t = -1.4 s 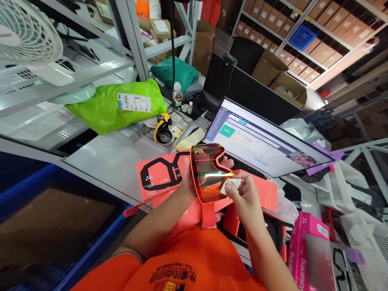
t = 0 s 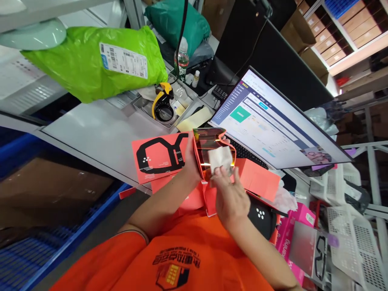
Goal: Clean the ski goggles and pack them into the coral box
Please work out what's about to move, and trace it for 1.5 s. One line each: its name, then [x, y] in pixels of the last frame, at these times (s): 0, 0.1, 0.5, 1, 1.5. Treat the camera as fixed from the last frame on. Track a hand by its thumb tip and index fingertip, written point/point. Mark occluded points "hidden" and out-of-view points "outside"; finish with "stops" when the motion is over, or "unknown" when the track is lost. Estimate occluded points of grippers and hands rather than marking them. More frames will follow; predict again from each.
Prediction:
coral ski goggles with mirrored lens: [212, 154] [213, 153] [222, 160] [225, 169] [226, 170]
small pale cleaning cloth: [220, 159] [212, 166] [211, 164] [272, 159] [277, 178]
left hand: [194, 129]/[228, 138] [193, 128]/[228, 138] [205, 137]/[234, 151] [209, 138]/[240, 148] [209, 134]/[244, 143]
right hand: [222, 187]/[212, 175] [217, 189]/[206, 177] [217, 189]/[205, 179] [278, 171]/[282, 167] [287, 187]/[290, 185]

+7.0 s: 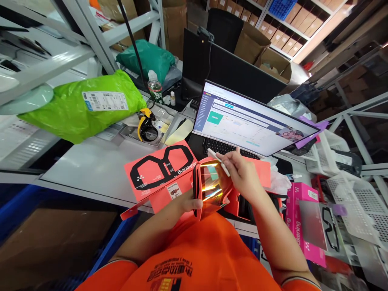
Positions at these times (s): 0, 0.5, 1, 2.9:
coral ski goggles with mirrored lens: hidden hidden [217, 185] [251, 194]
small pale cleaning cloth: [219, 162] [240, 180] [247, 198] hidden
right hand: [225, 159]/[221, 162] [240, 171]/[239, 175] [238, 188]/[235, 182] [250, 188]/[242, 184]

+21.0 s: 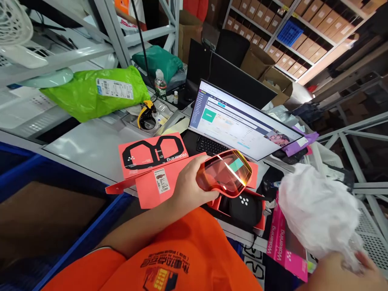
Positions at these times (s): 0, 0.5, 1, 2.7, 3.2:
coral ski goggles with mirrored lens: [226, 174] [227, 192] [227, 190] hidden hidden
white tissue wrapping sheet: [318, 210] [277, 213] [242, 216] stops
left hand: [215, 188]/[211, 160] [207, 198]/[217, 167] [205, 196]/[214, 164] unknown
right hand: [327, 248]/[350, 232] [239, 193]/[246, 173] [250, 189]/[256, 181] [281, 190]/[282, 196] [291, 187]/[293, 196]

